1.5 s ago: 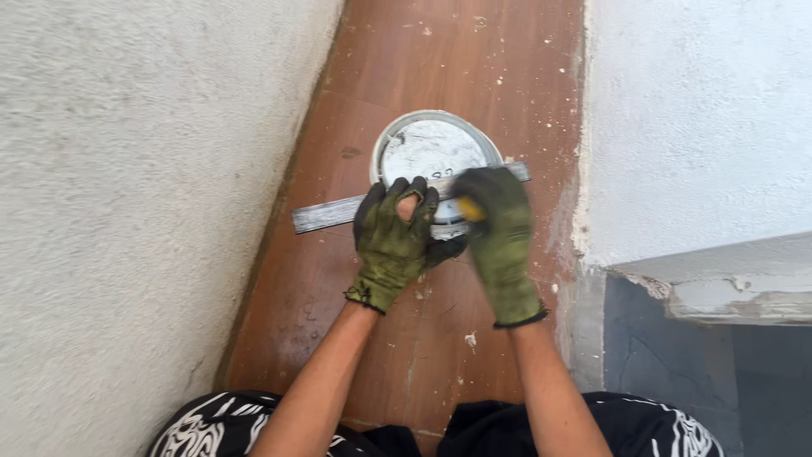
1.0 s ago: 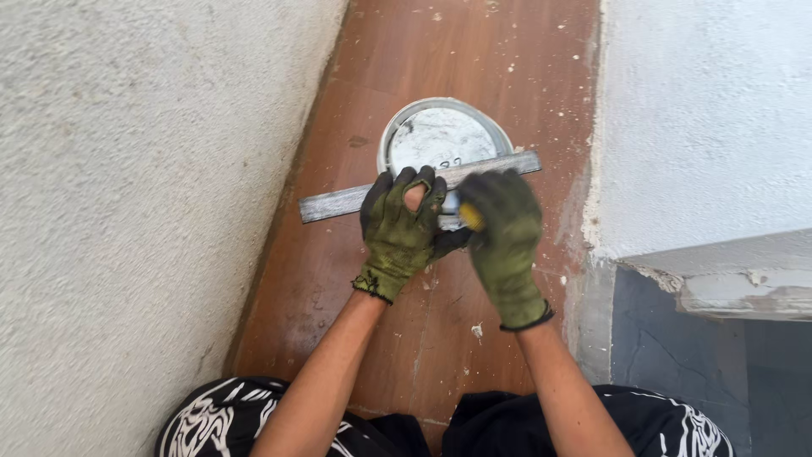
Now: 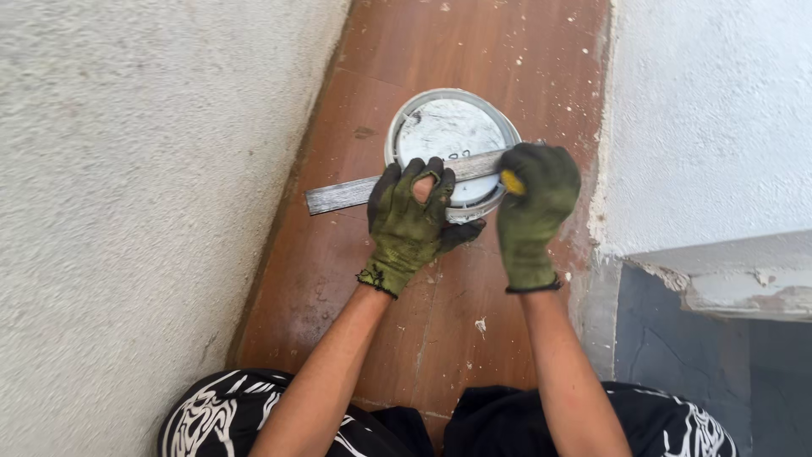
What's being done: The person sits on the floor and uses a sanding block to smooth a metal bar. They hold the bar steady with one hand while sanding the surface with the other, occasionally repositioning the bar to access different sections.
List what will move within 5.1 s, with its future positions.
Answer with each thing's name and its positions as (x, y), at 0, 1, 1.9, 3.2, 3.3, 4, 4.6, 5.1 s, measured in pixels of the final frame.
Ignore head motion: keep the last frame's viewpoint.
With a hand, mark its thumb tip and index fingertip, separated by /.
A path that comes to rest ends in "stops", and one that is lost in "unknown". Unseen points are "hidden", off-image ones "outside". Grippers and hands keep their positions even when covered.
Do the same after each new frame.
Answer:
flat grey metal bar: (426, 176) (431, 178) (425, 178) (464, 165) (471, 166) (473, 161) (472, 157) (483, 144)
round yellow sanding block: (518, 178) (537, 182) (547, 199) (518, 176) (520, 183) (506, 170) (506, 151) (470, 179)
left hand: (480, 222)/(447, 172) (483, 223)/(449, 174) (463, 200)/(432, 164) (426, 199)/(405, 161) (423, 197)/(408, 162) (427, 197)/(427, 168) (442, 207)/(430, 184) (441, 213)/(433, 192)
right hand: (514, 161)/(505, 158) (538, 175)/(524, 159) (537, 196)/(537, 176) (514, 173)/(527, 156) (517, 179)/(533, 160) (513, 163)/(492, 141) (520, 156)/(490, 127) (486, 179)/(448, 153)

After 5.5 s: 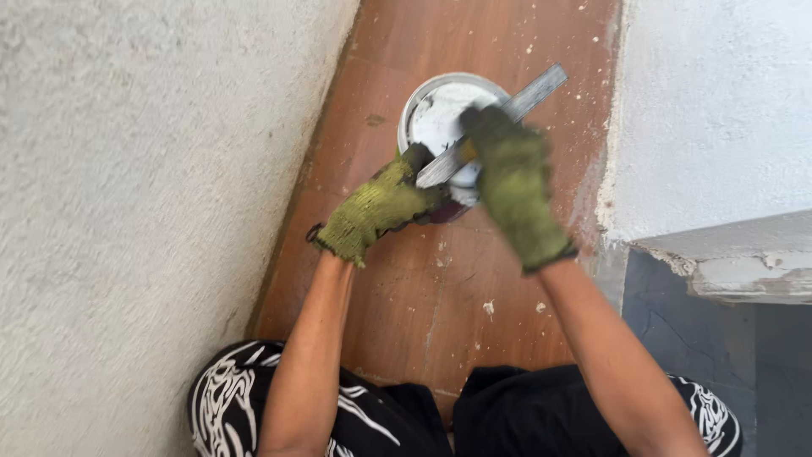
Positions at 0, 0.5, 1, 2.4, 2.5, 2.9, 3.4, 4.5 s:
flat grey metal bar: (490, 128) (486, 128) (487, 124) (477, 114) (474, 111) (471, 107) (470, 102) (464, 101)
round yellow sanding block: (475, 149) (470, 160) (476, 141) (483, 105) (464, 133) (466, 118) (463, 116) (485, 105)
left hand: (443, 195)/(435, 169) (442, 197)/(437, 174) (441, 194)/(435, 171) (453, 181)/(438, 171) (456, 176)/(436, 155) (454, 175)/(441, 164) (449, 172)/(421, 153) (454, 178)/(440, 173)
right hand: (497, 147)/(464, 119) (462, 186)/(459, 130) (464, 104)/(487, 110) (484, 63)/(492, 68) (461, 96)/(470, 99) (461, 81)/(467, 89) (461, 80)/(465, 77) (491, 73)/(500, 68)

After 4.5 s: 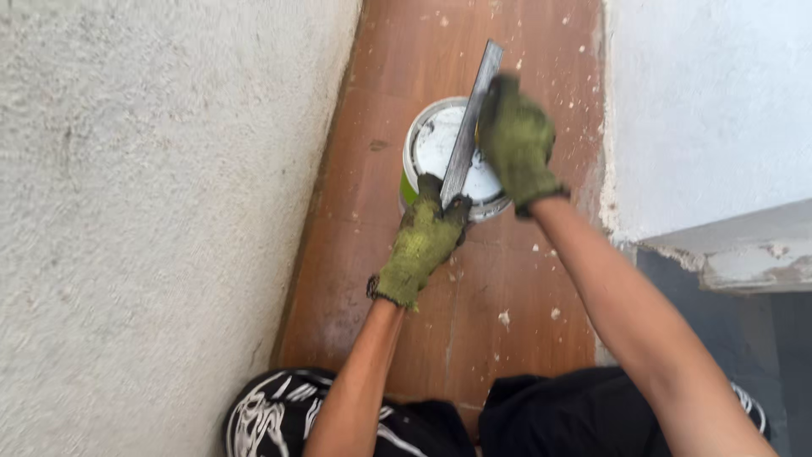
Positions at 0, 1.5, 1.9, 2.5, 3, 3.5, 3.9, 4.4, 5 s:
round yellow sanding block: (488, 124) hidden hidden hidden (461, 101) hidden hidden hidden (461, 138)
left hand: (466, 199)/(450, 195) (469, 194)/(451, 180) (466, 196)/(445, 180) (472, 196)/(450, 177) (476, 196)/(461, 173) (470, 198)/(455, 183) (467, 197)/(453, 181) (464, 197)/(448, 181) (458, 197)/(453, 174)
right hand: (492, 94)/(500, 88) (451, 76)/(457, 71) (462, 103)/(464, 99) (452, 89)/(449, 82) (454, 72)/(454, 69) (455, 69)/(456, 64) (472, 70)/(471, 67) (461, 77)/(461, 74) (474, 177)/(466, 134)

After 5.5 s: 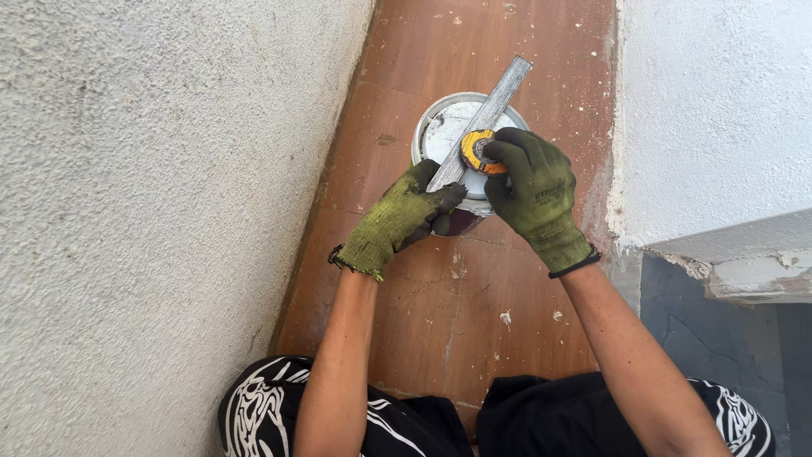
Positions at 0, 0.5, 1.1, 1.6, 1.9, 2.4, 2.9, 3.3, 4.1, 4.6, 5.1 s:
flat grey metal bar: (477, 126) (475, 130) (477, 128) (472, 133) (476, 128) (488, 127) (491, 129) (488, 127) (486, 139) (484, 151) (485, 155)
round yellow sanding block: (482, 151) (466, 164) (477, 151) (466, 155) (477, 138) (494, 136) (499, 132) (493, 142) (483, 162) (487, 163) (467, 190)
left hand: (461, 191)/(455, 182) (458, 186)/(448, 174) (457, 198)/(448, 178) (450, 202)/(444, 185) (457, 196)/(449, 173) (467, 176)/(436, 166) (467, 167)/(444, 167) (456, 179)/(431, 182) (446, 212)/(434, 167) (435, 225)/(425, 174) (447, 223)/(434, 199)
right hand: (500, 175)/(492, 146) (488, 169)/(466, 163) (492, 160)/(480, 139) (485, 160)/(469, 142) (501, 146)/(480, 128) (514, 155)/(501, 128) (520, 150)/(507, 126) (511, 162)/(500, 134) (507, 178)/(487, 153) (509, 171)/(486, 146) (482, 197)/(464, 172)

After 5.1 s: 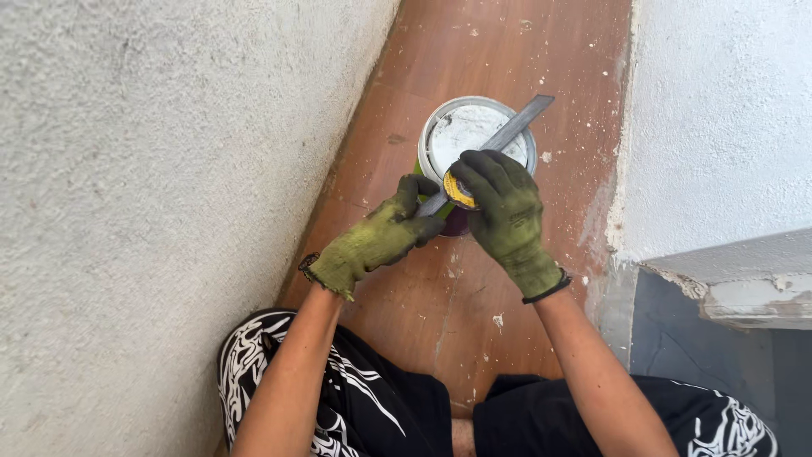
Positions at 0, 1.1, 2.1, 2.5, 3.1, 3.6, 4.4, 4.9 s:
round yellow sanding block: (463, 188) (493, 167) (475, 169) (466, 188) (458, 194) (458, 191) (458, 187) (453, 210)
left hand: (440, 219)/(431, 195) (436, 213)/(434, 189) (434, 210)/(433, 187) (440, 208)/(438, 187) (440, 208)/(441, 181) (439, 206)/(439, 183) (437, 204)/(439, 177) (441, 204)/(440, 183)
right hand: (478, 197)/(461, 170) (504, 170)/(489, 140) (484, 172)/(460, 147) (463, 191)/(451, 165) (469, 202)/(445, 177) (464, 193)/(441, 175) (462, 197)/(439, 184) (455, 198)/(446, 191)

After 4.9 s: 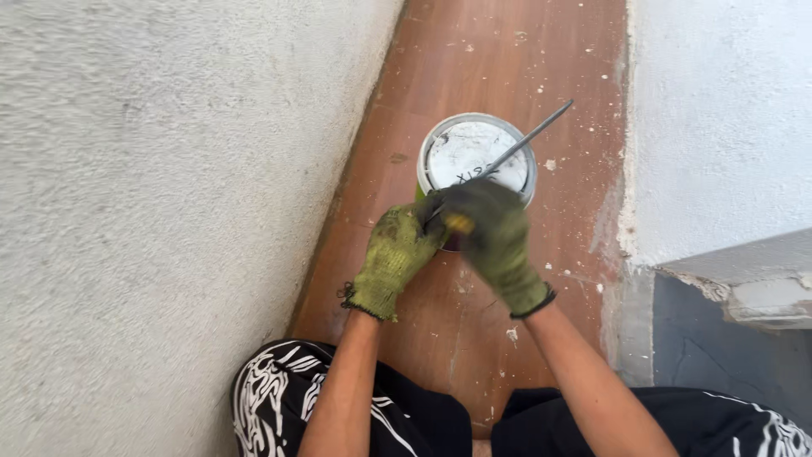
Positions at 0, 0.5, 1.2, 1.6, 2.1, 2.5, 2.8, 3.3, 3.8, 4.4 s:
round yellow sanding block: (462, 220) (458, 215) (505, 193) (452, 221) (460, 220) (475, 196) (481, 183) (496, 180) (519, 160) (491, 177)
right hand: (463, 207)/(453, 201) (458, 205)/(453, 210) (502, 186)/(501, 179) (459, 207)/(435, 198) (479, 218)/(452, 200) (490, 200)/(467, 175) (498, 189)/(472, 159) (514, 184)/(488, 154) (529, 160)/(509, 134) (510, 185)/(478, 155)

